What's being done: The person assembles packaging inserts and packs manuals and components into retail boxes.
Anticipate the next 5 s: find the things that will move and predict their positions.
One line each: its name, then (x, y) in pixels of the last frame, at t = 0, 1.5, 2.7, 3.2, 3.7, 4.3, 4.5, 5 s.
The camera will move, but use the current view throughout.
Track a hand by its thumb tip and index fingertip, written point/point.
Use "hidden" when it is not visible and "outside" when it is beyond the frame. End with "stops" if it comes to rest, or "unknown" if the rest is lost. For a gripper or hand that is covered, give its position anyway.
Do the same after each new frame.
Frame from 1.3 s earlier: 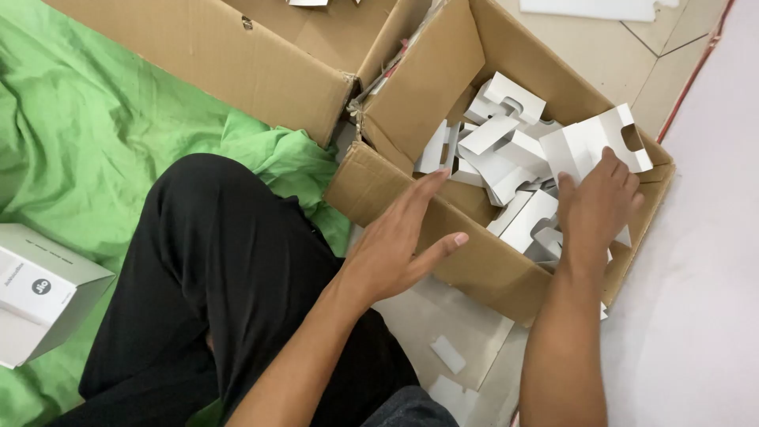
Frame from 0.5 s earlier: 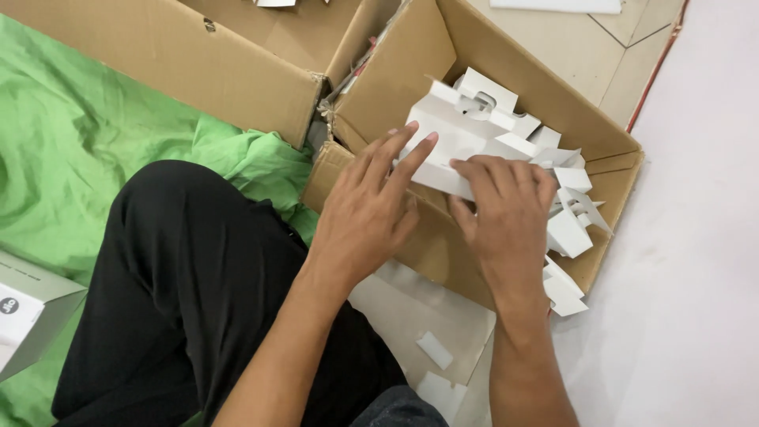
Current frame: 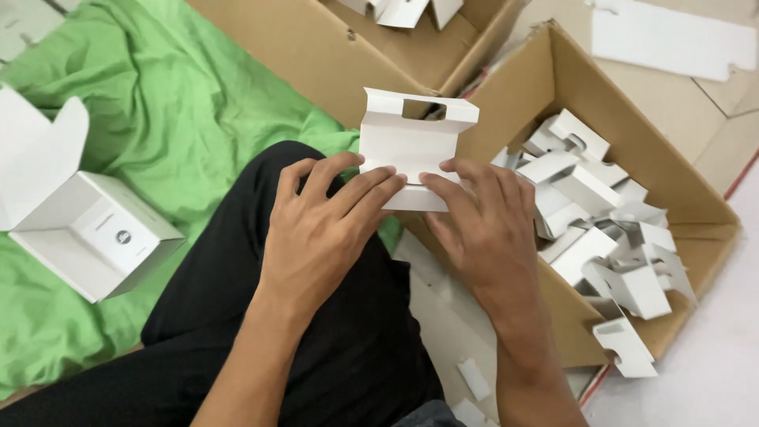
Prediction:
white folded cardboard tray insert with slot: (413, 148) (106, 210) (88, 219) (72, 222) stops
left hand: (381, 212)/(397, 175) (75, 270)/(48, 249) (61, 255)/(12, 231) (180, 151)/(133, 107) (301, 47)/(274, 13) (322, 59)/(286, 20) (315, 55)/(275, 11) (309, 59)/(268, 14)
right hand: (429, 216)/(427, 176) (109, 241)/(74, 223) (68, 224)/(43, 200) (154, 109)/(149, 63) (323, 19)/outside outside outside outside

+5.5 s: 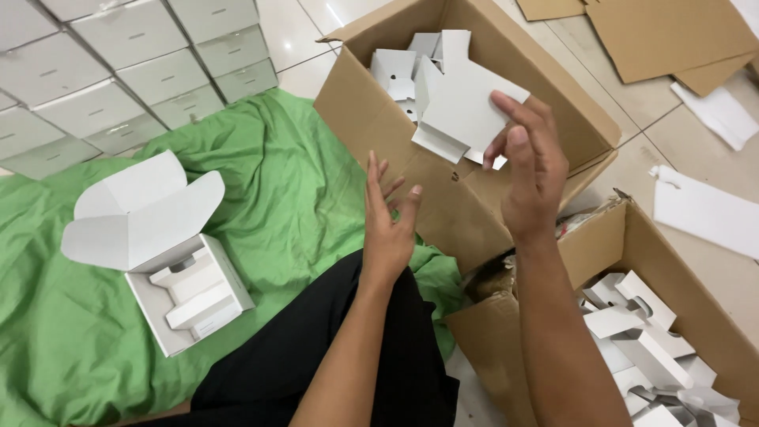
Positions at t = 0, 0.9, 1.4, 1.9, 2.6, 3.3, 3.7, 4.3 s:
white cardboard cover insert with holes and printed icons: (465, 104) (201, 286) (95, 340) (130, 330) (132, 412) (83, 384) (129, 321) (145, 313)
left hand: (417, 190)/(369, 152) (210, 349)/(122, 271) (53, 376)/(55, 330) (143, 388)/(130, 342) outside/(98, 364) outside/(68, 352) (53, 320)/(102, 308) (99, 308)/(111, 294)
right hand: (522, 130)/(499, 101) (284, 244)/(276, 207) (170, 310)/(168, 298) (190, 319)/(201, 267) (167, 369)/(145, 354) (166, 378)/(115, 316) (186, 317)/(158, 258) (195, 311)/(152, 264)

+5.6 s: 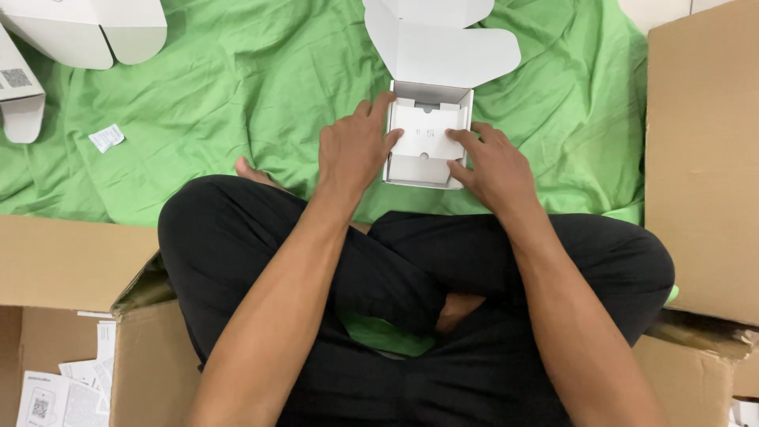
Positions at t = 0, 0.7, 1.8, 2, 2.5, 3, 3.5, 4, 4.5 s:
white JioVoiceBox retail box: (428, 130) (428, 130) (428, 130) (428, 130) (428, 130) (437, 126) (446, 120) (449, 129) (462, 215)
left hand: (400, 134)/(387, 97) (396, 147)/(397, 108) (410, 151)/(404, 109) (411, 149)/(403, 109) (388, 73)/(360, 67) (378, 66)/(391, 69) (388, 63)/(401, 81) (382, 73)/(405, 75) (356, 81)/(398, 82)
right hand: (450, 166)/(452, 133) (445, 152)/(453, 124) (454, 151)/(466, 117) (451, 151)/(462, 124) (513, 95)/(497, 91) (539, 82)/(490, 71) (536, 81)/(502, 89) (518, 111)/(508, 88) (561, 117)/(495, 105)

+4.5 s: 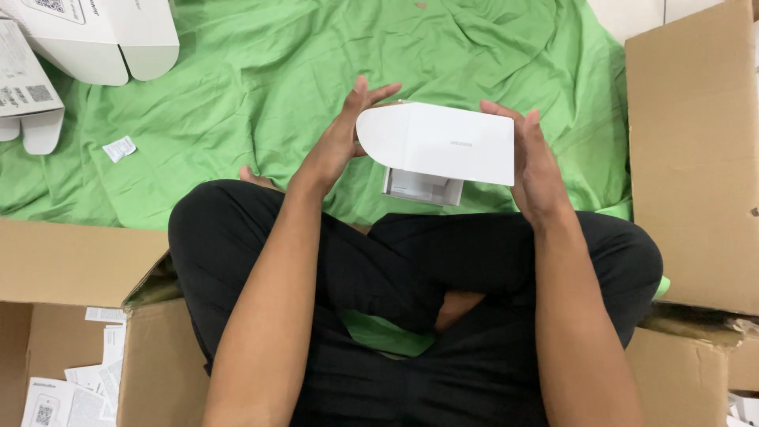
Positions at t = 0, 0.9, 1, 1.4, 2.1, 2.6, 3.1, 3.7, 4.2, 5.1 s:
white JioVoiceBox retail box: (434, 149) (431, 154) (433, 153) (431, 151) (426, 141) (430, 141) (432, 143) (433, 142) (436, 129) (438, 114)
left hand: (356, 82)/(395, 85) (398, 114)/(404, 103) (402, 115)/(408, 102) (394, 132)/(396, 114) (388, 170)/(354, 150) (390, 169)/(353, 150) (397, 167)/(370, 195) (412, 177)/(405, 190) (410, 162)/(393, 148) (405, 136)/(391, 108)
right hand: (543, 110)/(485, 104) (498, 131)/(475, 115) (500, 130)/(477, 113) (485, 146)/(476, 123) (452, 178)/(479, 155) (452, 176)/(467, 185) (455, 172)/(459, 203) (459, 167)/(469, 167) (470, 153)/(466, 158) (485, 134)/(478, 124)

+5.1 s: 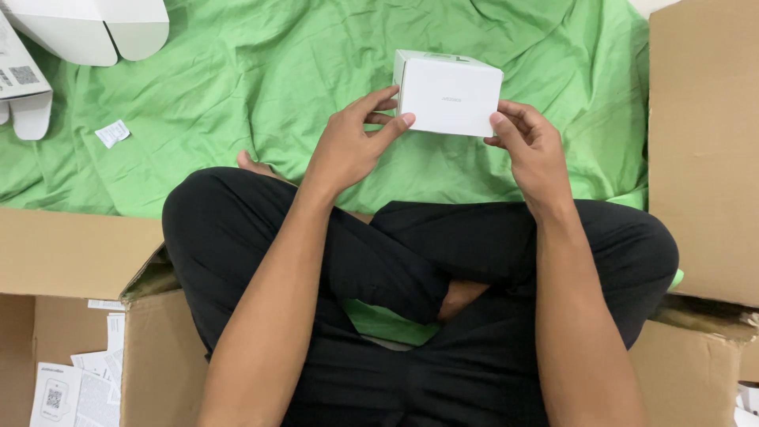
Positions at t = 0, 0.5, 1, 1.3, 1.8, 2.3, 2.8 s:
white JioVoiceBox retail box: (448, 93) (440, 94) (432, 123) (436, 123) (431, 123) (440, 93) (464, 44)
left hand: (412, 117)/(397, 86) (403, 131)/(390, 91) (408, 157)/(399, 145) (410, 156)/(389, 145) (406, 156)/(394, 145) (404, 127)/(388, 97) (419, 105)/(400, 57)
right hand: (498, 115)/(490, 104) (476, 131)/(487, 113) (448, 170)/(464, 127) (451, 171)/(462, 134) (445, 180)/(458, 127) (452, 162)/(476, 99) (511, 109)/(521, 65)

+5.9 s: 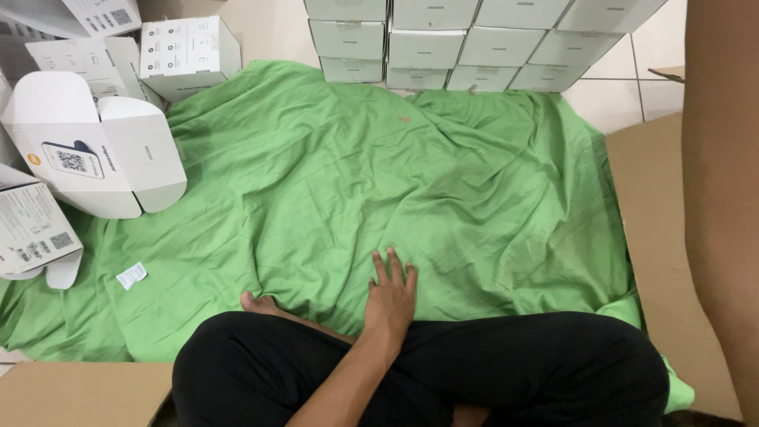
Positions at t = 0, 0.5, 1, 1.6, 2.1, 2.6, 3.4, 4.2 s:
white JioVoiceBox retail box: (93, 145) (93, 145) (93, 145) (93, 145) (93, 145) (123, 162) (44, 216) (140, 288)
left hand: (401, 290)/(405, 261) (400, 287)/(406, 259) (394, 280)/(401, 255) (339, 299)/(333, 272) (165, 242)/(136, 230) (162, 201)/(142, 201) outside outside

